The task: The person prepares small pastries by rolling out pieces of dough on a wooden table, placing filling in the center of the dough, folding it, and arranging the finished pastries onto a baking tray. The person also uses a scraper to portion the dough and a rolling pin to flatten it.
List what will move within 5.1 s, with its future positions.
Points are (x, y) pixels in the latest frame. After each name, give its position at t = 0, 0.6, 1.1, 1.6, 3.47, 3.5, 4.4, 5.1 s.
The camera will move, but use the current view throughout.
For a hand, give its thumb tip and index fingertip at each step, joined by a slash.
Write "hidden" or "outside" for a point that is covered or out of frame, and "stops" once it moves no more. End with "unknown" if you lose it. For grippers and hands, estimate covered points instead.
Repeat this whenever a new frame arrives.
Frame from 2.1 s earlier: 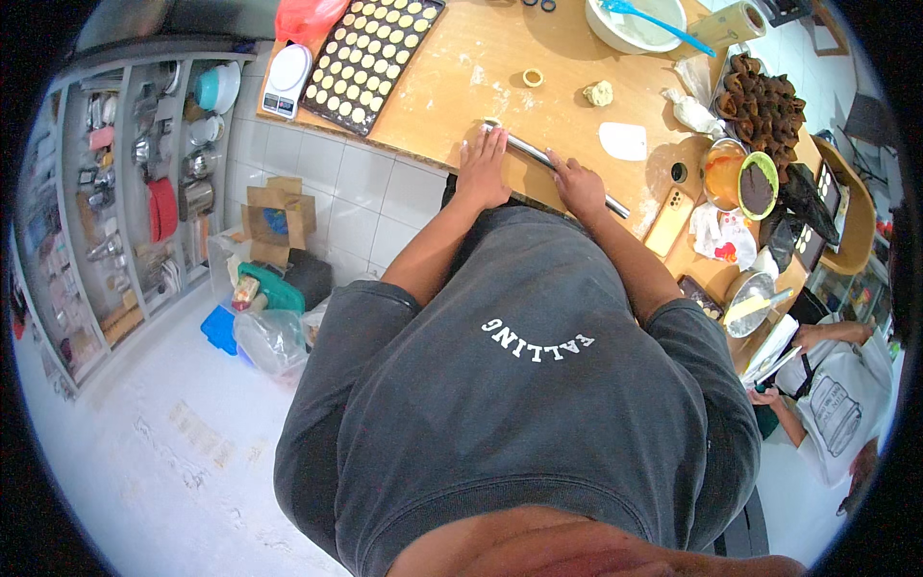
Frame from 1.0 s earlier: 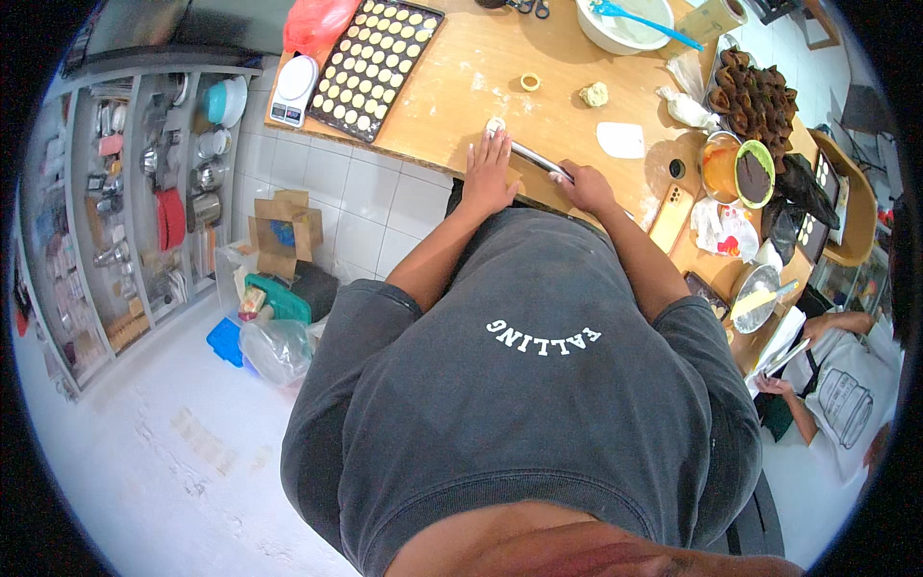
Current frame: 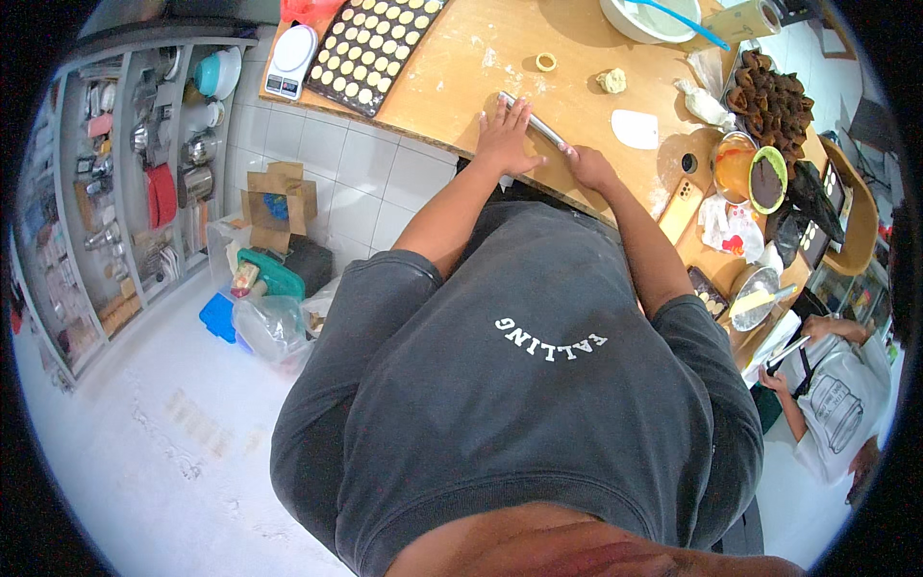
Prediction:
left hand: (541, 160)/(525, 102) (546, 158)/(531, 100) (506, 155)/(515, 112) (494, 132)/(504, 107) (494, 139)/(525, 97) (496, 139)/(527, 96) (493, 133)/(508, 105) (494, 134)/(519, 93)
right hand: (564, 145)/(572, 157) (565, 158)/(571, 139) (556, 158)/(561, 149) (557, 159)/(566, 173) (556, 160)/(560, 177) (558, 159)/(562, 175) (561, 156)/(562, 174) (555, 149)/(560, 167)

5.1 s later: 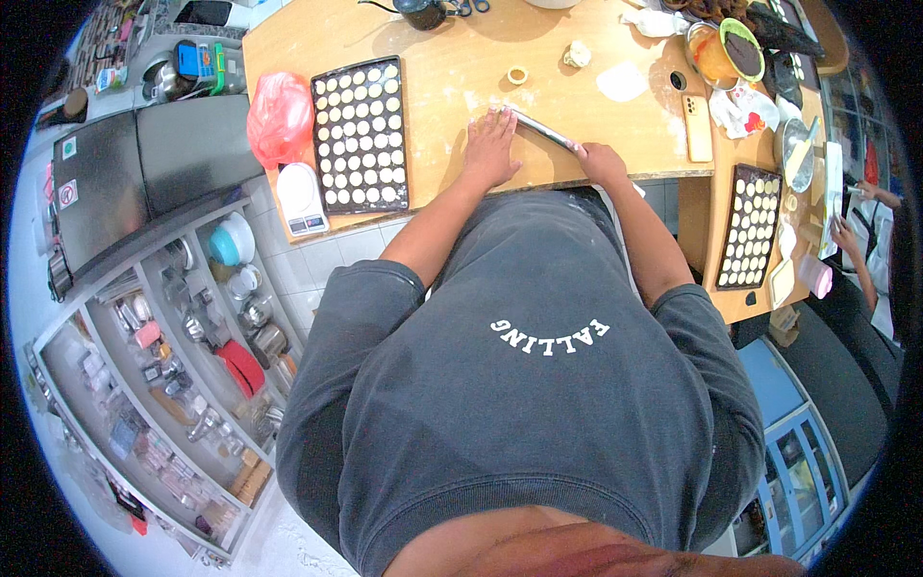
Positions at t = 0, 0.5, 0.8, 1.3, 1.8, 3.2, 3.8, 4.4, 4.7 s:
left hand: (517, 161)/(514, 114) (525, 145)/(521, 94) (512, 158)/(507, 118) (510, 155)/(505, 119) (509, 158)/(504, 119) (508, 164)/(512, 127) stops
right hand: (572, 142)/(584, 155) (592, 123)/(601, 137) (598, 120)/(597, 154) (576, 148)/(586, 162) (569, 156)/(580, 169) (570, 154)/(589, 169) (567, 148)/(585, 164) (568, 146)/(579, 176) (567, 154)/(583, 164)

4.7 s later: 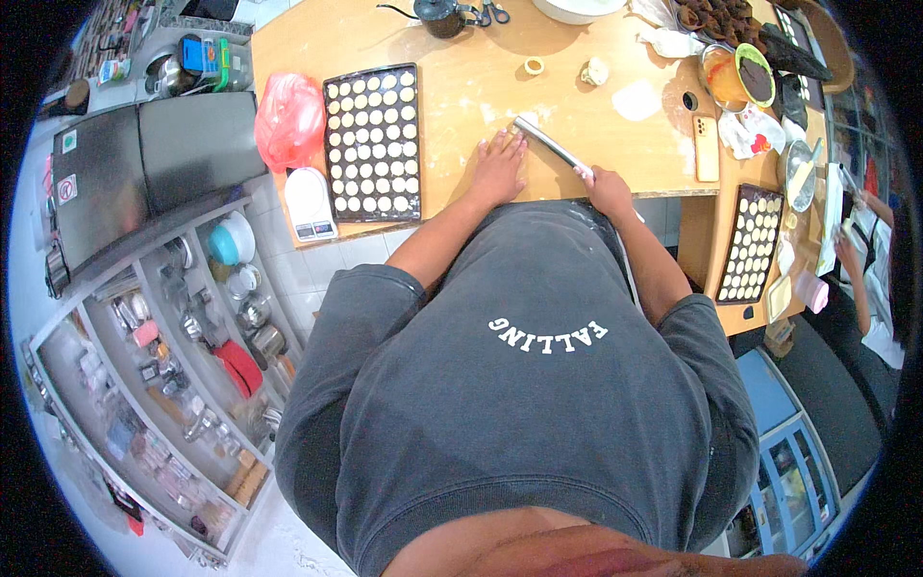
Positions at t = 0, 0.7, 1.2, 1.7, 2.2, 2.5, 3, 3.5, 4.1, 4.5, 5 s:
metal rolling pin: (580, 167) (582, 163) (583, 161) (585, 161) (589, 160) (593, 156) (605, 155) (636, 155) (622, 129) (607, 129) (607, 129)
small yellow ring cutter: (534, 65) (534, 65) (534, 65) (534, 65) (534, 65) (534, 65) (534, 65) (534, 65) (534, 65) (532, 67) (587, 108)
right hand: (579, 170)/(594, 180) (580, 167)/(592, 175) (580, 166)/(595, 172) (579, 164)/(596, 171) (584, 163)/(601, 172) (585, 160)/(603, 163) (597, 154)/(607, 161) (625, 160)/(633, 161) (608, 139)/(612, 111) (534, 78)/(530, 56) (583, 117)/(583, 97)

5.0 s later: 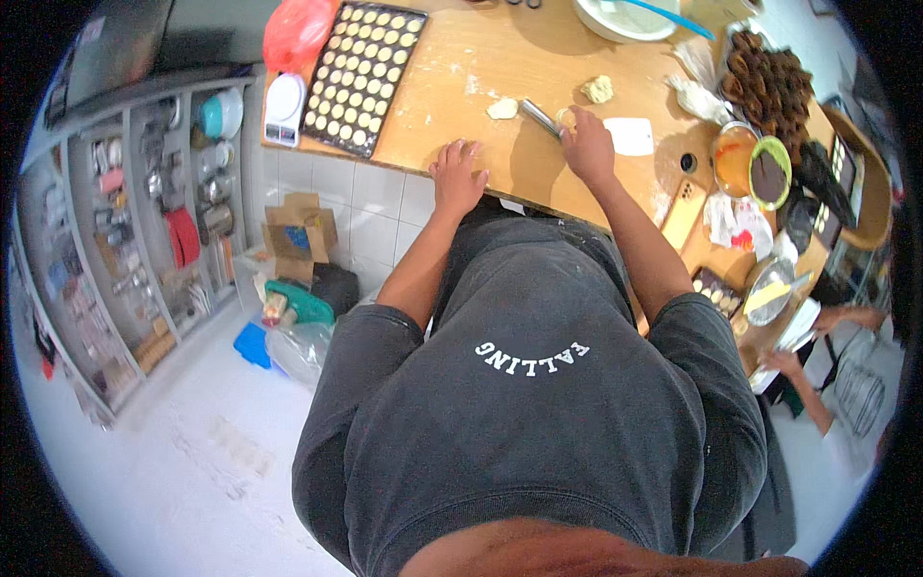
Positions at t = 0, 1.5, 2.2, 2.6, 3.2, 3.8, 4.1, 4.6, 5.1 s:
small yellow ring cutter: (567, 118) (515, 121) (510, 108) stops
left hand: (485, 174)/(476, 145) (477, 155)/(501, 115) (479, 153)/(503, 116) (477, 153)/(503, 116) (505, 110)/(487, 73) (505, 116)/(486, 66) unknown
right hand: (565, 126)/(576, 109) (516, 131)/(529, 112) (513, 122)/(525, 106) (517, 124)/(525, 110) (522, 119)/(525, 115) (518, 126)/(523, 112) (517, 128)/(522, 112) (529, 126)/(528, 101) (512, 115)/(523, 98)

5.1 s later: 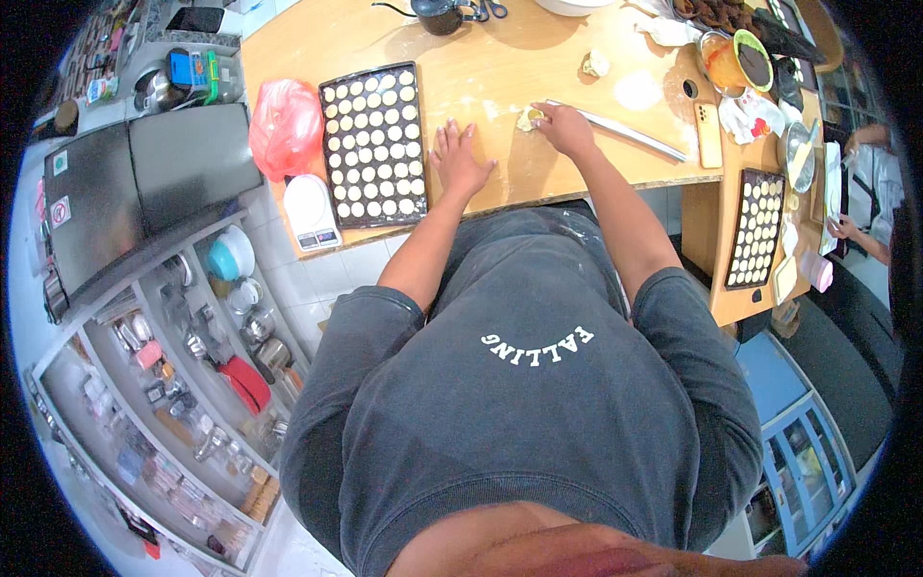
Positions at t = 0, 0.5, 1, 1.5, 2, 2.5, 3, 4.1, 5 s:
small yellow ring cutter: (535, 117) (535, 118) (533, 118) (551, 126) (574, 150) (600, 140) (612, 135) (620, 136) (620, 136)
ring-shaped dough scrap: hidden hidden hidden hidden hidden (527, 124) (528, 125) (598, 138) (596, 143)
left hand: (494, 164)/(471, 126) (491, 169)/(467, 132) (493, 172)/(464, 133) (489, 174)/(464, 135) (516, 138)/(502, 114) (527, 135)/(515, 122) (519, 131)/(512, 128) (592, 140)/(580, 131) (553, 157)/(541, 143)
right hand: (535, 122)/(534, 103) (536, 125)/(535, 109) (533, 129)/(531, 108) (549, 136)/(549, 113) (569, 161)/(573, 141) (592, 149)/(593, 131) (609, 141)/(605, 127) (633, 94)/(647, 82) (637, 94)/(640, 66)

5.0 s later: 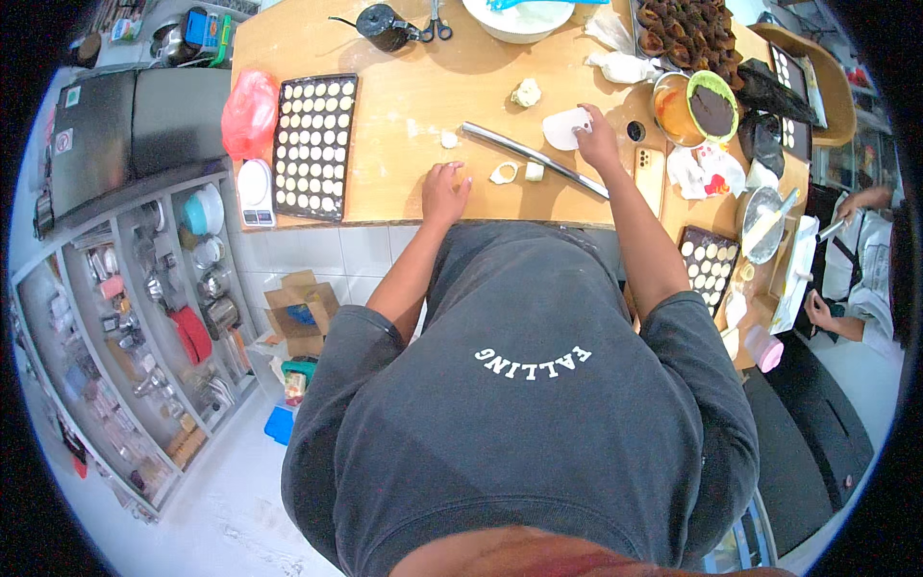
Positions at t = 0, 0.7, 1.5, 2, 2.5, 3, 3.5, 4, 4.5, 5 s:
white plastic dough scraper: (567, 128) (481, 171) (472, 168) (466, 170) (465, 168) (468, 167) (472, 167) (458, 171) (459, 165) (454, 164)
left hand: (469, 180)/(461, 165) (445, 171)/(448, 138) (440, 173)/(451, 141) (436, 173)/(452, 143) (434, 173)/(453, 145) (434, 173)/(451, 146) (436, 173)/(454, 146) (437, 171)/(453, 145) (435, 171)/(455, 146) (434, 153)/(439, 126)
right hand: (576, 129)/(586, 101) (495, 175)/(501, 155) (486, 178)/(497, 162) (480, 179)/(492, 165) (478, 177)/(489, 165) (484, 176)/(495, 163) (491, 177)/(499, 163) (476, 180)/(481, 164) (474, 170)/(480, 157) (471, 173)/(478, 157)

